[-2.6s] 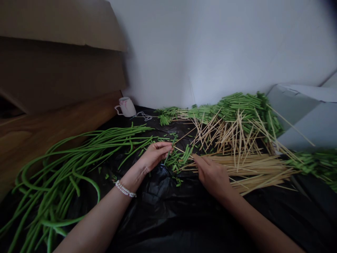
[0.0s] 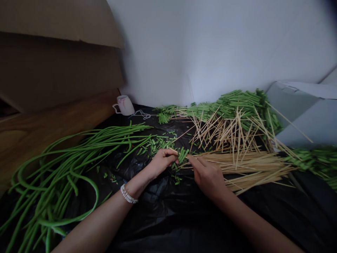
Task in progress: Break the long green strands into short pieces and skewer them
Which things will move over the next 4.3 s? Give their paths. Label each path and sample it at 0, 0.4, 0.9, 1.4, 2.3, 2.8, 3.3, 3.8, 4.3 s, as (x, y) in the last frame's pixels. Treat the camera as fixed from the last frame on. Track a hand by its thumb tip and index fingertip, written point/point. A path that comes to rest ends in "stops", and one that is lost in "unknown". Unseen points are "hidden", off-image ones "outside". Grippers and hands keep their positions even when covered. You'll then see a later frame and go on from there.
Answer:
bamboo skewer with green pieces: (184, 155) (185, 155) (185, 153) (195, 144) (189, 148) (186, 152) stops
short green piece: hidden hidden hidden hidden (165, 142) (173, 143) stops
left hand: (178, 159)/(181, 162) (179, 156)/(182, 159) (176, 157)/(180, 161) (176, 150)/(178, 147) (165, 145)/(166, 142) (173, 147)/(174, 144) (171, 146)/(171, 145) stops
right hand: (196, 164)/(187, 156) (196, 164)/(187, 155) (197, 162)/(188, 154) (202, 154)/(197, 147) (198, 158)/(193, 151) (198, 161)/(190, 154) stops

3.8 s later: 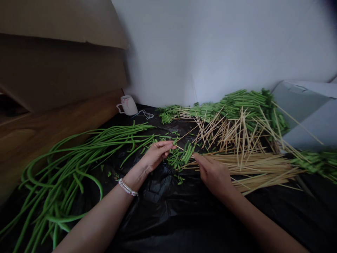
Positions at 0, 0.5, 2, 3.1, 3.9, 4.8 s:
left hand: (174, 146)/(175, 143) (175, 146)/(175, 143) (179, 150)/(178, 151) (165, 143)/(166, 139) (170, 142)/(171, 142) (175, 146)/(176, 143)

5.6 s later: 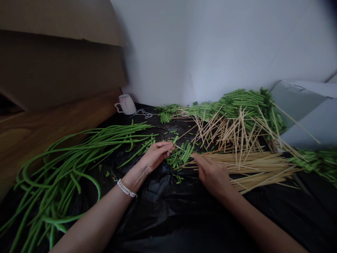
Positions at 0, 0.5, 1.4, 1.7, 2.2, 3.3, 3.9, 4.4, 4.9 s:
bamboo skewer with green pieces: (188, 153) (188, 153) (186, 154) (186, 154) (191, 146) (187, 149) stops
short green piece: (175, 141) (175, 142) (178, 145) (180, 146) hidden hidden hidden hidden hidden
left hand: (174, 146)/(173, 145) (175, 147)/(175, 147) (178, 150)/(177, 150) (180, 150)/(179, 151) (164, 138)/(165, 139) (169, 144)/(167, 142) (170, 143)/(170, 140) stops

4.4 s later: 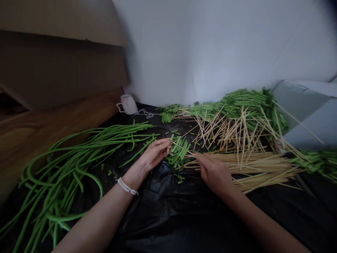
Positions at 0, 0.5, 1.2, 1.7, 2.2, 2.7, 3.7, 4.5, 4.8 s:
short green stalk piece: hidden hidden hidden hidden hidden hidden (170, 139) (184, 149) (190, 156)
left hand: (171, 143)/(171, 140) (172, 145)/(172, 142) (174, 147)/(172, 146) (163, 138)/(163, 140) (163, 146)/(164, 144) (154, 137)/(156, 138) (162, 141)/(166, 138) (175, 151)/(180, 148) (181, 158)/(188, 154)

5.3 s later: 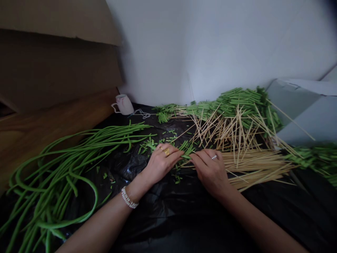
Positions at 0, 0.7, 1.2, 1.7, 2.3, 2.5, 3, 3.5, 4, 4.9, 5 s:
short green stalk piece: (186, 157) (186, 159) (186, 157) (176, 147) (174, 142) (169, 139) (164, 135) (167, 137) (168, 138) (169, 142) (169, 142)
left hand: (180, 159)/(185, 154) (182, 160)/(186, 157) (178, 159)/(186, 155) (175, 151)/(179, 145) (171, 147)/(173, 145) (170, 144)/(169, 143) (165, 140)/(164, 138) (167, 141)/(167, 140) (169, 143)/(168, 140) (170, 145)/(168, 145) (170, 145)/(168, 146)
right hand: (193, 160)/(190, 156) (191, 162)/(185, 160) (193, 160)/(186, 158) (193, 159)/(189, 155) (198, 155)/(199, 154) (203, 157)/(205, 160) (201, 156)/(197, 153) (202, 157)/(195, 151) (202, 157)/(195, 150) (201, 160)/(192, 153) (201, 160)/(192, 154)

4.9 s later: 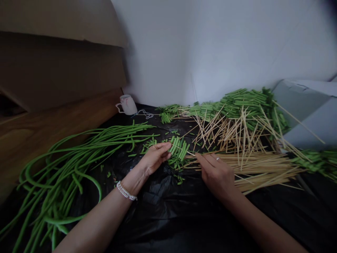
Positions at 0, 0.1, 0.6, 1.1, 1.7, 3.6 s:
bamboo skewer with green pieces: (186, 152) (186, 152) (185, 151) (173, 138) (187, 125) (181, 115)
short green stalk piece: (172, 142) (172, 142) (170, 144) (147, 127) hidden hidden
left hand: (173, 145)/(171, 146) (173, 146)/(171, 146) (179, 151)/(177, 149) (156, 131)/(153, 131) (196, 181)/(200, 166) (193, 179)/(192, 174)
right hand: (204, 161)/(195, 154) (204, 161)/(195, 154) (203, 161)/(194, 153) (208, 156)/(200, 150) (205, 152)/(200, 155) (220, 152)/(217, 158)

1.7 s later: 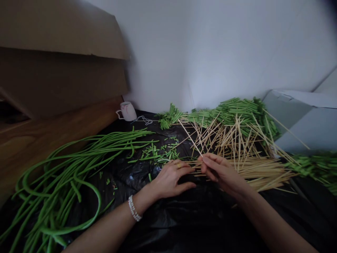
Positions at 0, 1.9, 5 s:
bamboo skewer with green pieces: (186, 132) (180, 122) hidden
bunch of long green strands: (85, 160) (85, 160) (77, 151)
left hand: (195, 186)/(198, 172) (192, 185)/(192, 179) (142, 144)/(139, 139)
right hand: (203, 158)/(198, 160) (218, 158)/(215, 163) (120, 125)/(119, 124)

